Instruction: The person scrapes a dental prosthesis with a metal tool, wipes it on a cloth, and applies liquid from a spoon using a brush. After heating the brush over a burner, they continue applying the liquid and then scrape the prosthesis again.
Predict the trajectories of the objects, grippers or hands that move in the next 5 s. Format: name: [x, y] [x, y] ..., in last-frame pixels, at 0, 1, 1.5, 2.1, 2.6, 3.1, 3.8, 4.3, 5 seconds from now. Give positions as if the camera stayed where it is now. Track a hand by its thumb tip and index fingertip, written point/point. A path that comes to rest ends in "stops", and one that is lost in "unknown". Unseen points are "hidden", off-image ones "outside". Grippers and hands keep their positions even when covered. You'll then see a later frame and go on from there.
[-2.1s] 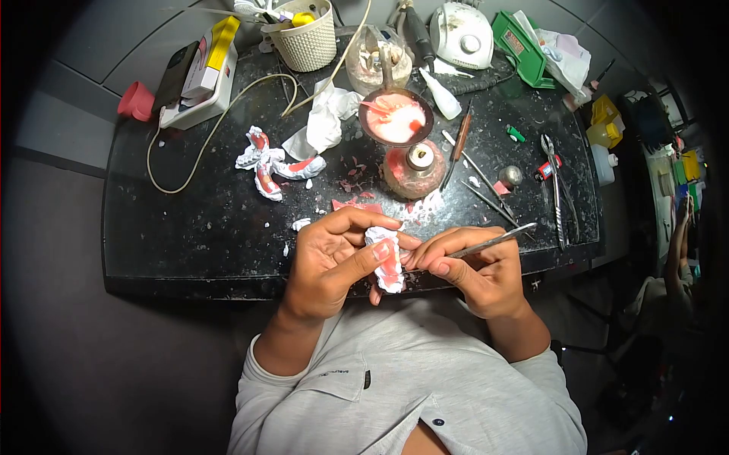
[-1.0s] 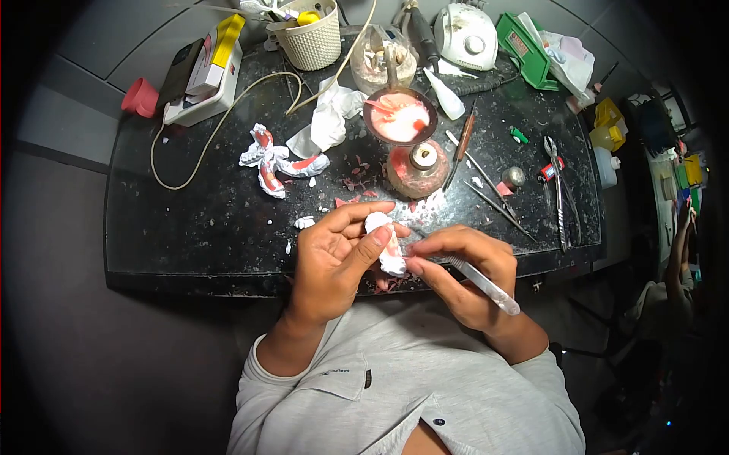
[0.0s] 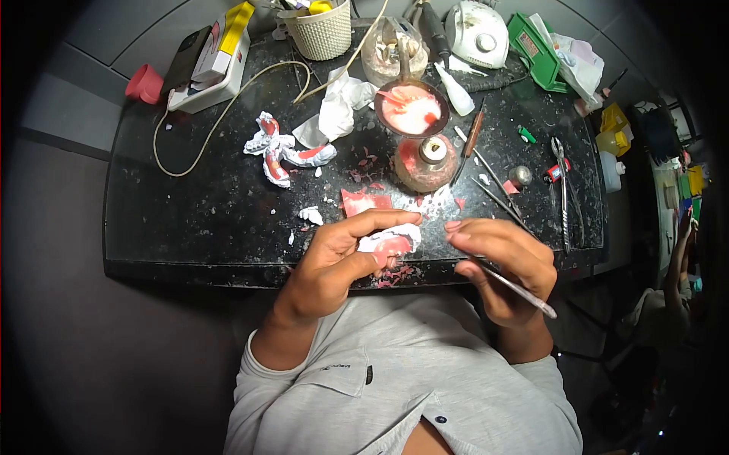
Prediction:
flat steel carving knife: [505, 281] [468, 303] [470, 299] [464, 297] [466, 294] [470, 307] [475, 301] [474, 297] [476, 294]
left hand: [383, 255]/[411, 219] [387, 264]/[419, 223] [392, 260]/[416, 226] [390, 255]/[413, 223] [393, 254]/[419, 225] [384, 247]/[409, 225] [395, 253]/[416, 229] [397, 264]/[419, 233] [400, 264]/[420, 234]
right hand: [454, 260]/[456, 237] [415, 279]/[417, 266] [420, 272]/[421, 260] [421, 267]/[425, 255] [419, 271]/[426, 256] [417, 281]/[418, 251] [417, 277]/[425, 258] stops

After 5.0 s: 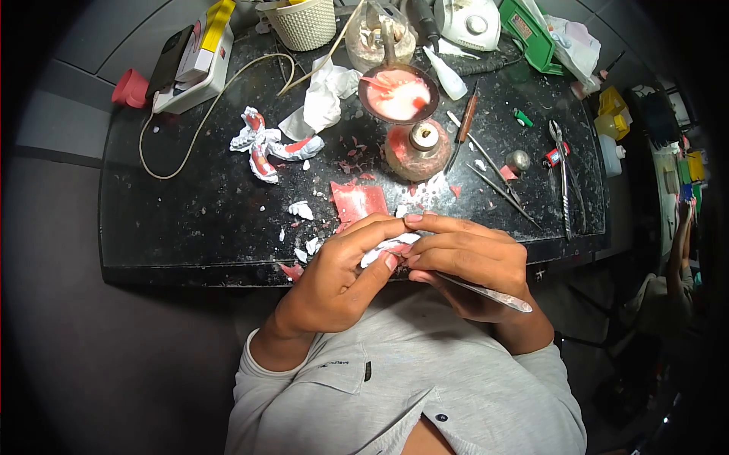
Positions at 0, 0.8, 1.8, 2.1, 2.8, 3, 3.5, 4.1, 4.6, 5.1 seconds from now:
white dental cast with pink wax: [388, 248] [388, 239] [385, 233] [387, 244] [397, 236] [397, 236] [362, 225] [339, 245] [383, 244] [393, 239]
flat steel carving knife: [474, 289] [470, 290] [469, 305] [506, 308] [508, 332] [485, 347] [516, 258] [482, 238] [545, 312] [545, 312]
left hand: [392, 259]/[413, 226] [390, 242]/[407, 217] [391, 240]/[410, 215] [393, 249]/[415, 222] [388, 237]/[413, 212] [390, 233]/[414, 209] [362, 236]/[370, 195] [289, 220]/[345, 197] [348, 230]/[376, 205] [392, 246]/[405, 218]
right hand: [412, 271]/[420, 255] [419, 261]/[422, 251] [421, 259]/[426, 248] [438, 260]/[445, 251] [435, 293]/[439, 247] [418, 287]/[422, 236] [480, 238]/[486, 238] [493, 218]/[521, 208] [394, 253]/[386, 228] [412, 241]/[407, 220]

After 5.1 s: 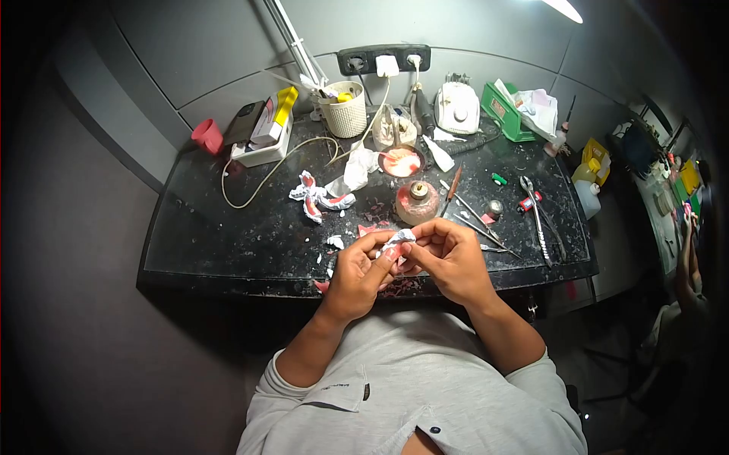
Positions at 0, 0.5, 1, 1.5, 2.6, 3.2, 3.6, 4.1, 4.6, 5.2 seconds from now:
white dental cast with pink wax: [395, 245] [404, 254] [402, 266] [405, 270] [409, 272] [380, 233] stops
wooden-handled wax knife: [453, 185] [453, 185] [453, 185] [453, 185] [453, 185] [471, 171] [484, 159] [477, 157] stops
left hand: [394, 247]/[404, 234] [406, 260]/[410, 244] [402, 269]/[407, 257] [408, 274]/[408, 265] [406, 274]/[412, 267] [379, 229]/[387, 226] [373, 235]/[382, 227] [368, 233]/[378, 223] stops
right hand: [407, 244]/[405, 234] [415, 252]/[414, 250] [412, 268]/[411, 265] [420, 268]/[419, 265] [420, 265]/[422, 268] [455, 176]/[468, 161] [482, 149]/[486, 142] [481, 148]/[481, 144] [479, 149]/[479, 146] [481, 157]/[483, 144]

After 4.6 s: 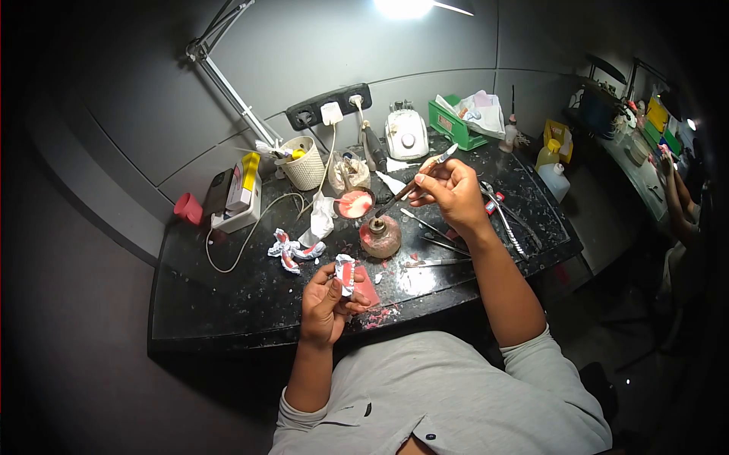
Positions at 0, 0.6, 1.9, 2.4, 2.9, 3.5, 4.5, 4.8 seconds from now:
white dental cast with pink wax: [345, 275] [345, 274] [345, 268] [344, 267] [350, 260] stops
wooden-handled wax knife: [417, 181] [415, 179] [422, 182] [418, 192] [415, 200] [401, 223] [421, 191] [411, 185]
left hand: [334, 273]/[345, 263] [333, 275]/[344, 263] [346, 282]/[343, 252] [355, 283]/[339, 254] [365, 277]/[338, 246] [372, 282]/[344, 250] [368, 278]/[340, 247] [368, 280]/[335, 242]
right hand: [419, 172]/[419, 169] [421, 180]/[418, 167] [432, 174]/[430, 167] [428, 182]/[427, 176] [425, 190]/[424, 182] [403, 222]/[398, 211] [427, 186]/[427, 177] [415, 184]/[415, 175]

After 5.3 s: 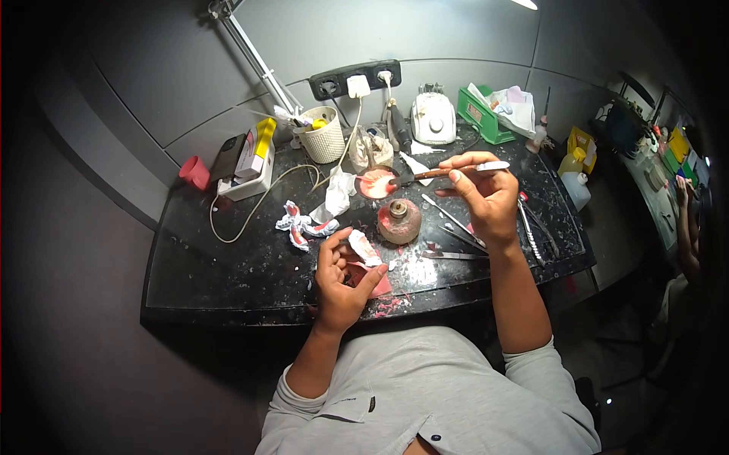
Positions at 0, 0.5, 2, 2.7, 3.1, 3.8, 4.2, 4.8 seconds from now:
wooden-handled wax knife: [442, 173] [450, 185] [432, 201] [414, 215] [416, 211] [435, 178] [448, 179] [447, 187]
right hand: [454, 169]/[454, 159] [456, 177]/[458, 170] [440, 195]/[442, 184] [410, 219]/[414, 203] [416, 209]/[419, 197] [445, 181]/[446, 169] [463, 173]/[462, 163] [461, 180]/[460, 171]

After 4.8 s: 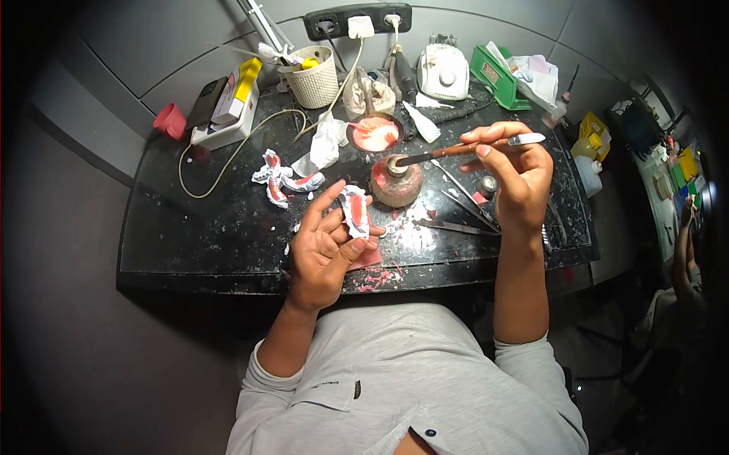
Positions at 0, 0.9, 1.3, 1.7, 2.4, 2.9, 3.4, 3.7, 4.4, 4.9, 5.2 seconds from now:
wooden-handled wax knife: [465, 149] [435, 177] [434, 179] [471, 143] [454, 133] [464, 148] [439, 176] [435, 180] [433, 183] [462, 147] [453, 134]
right hand: [483, 143]/[483, 131] [447, 177]/[448, 163] [447, 181]/[448, 166] [489, 142]/[489, 127] [466, 133]/[468, 122] [485, 137]/[485, 129] [452, 176]/[452, 158] [449, 179]/[450, 165] [446, 187]/[447, 172] [480, 139]/[482, 128] [468, 133]/[470, 122]

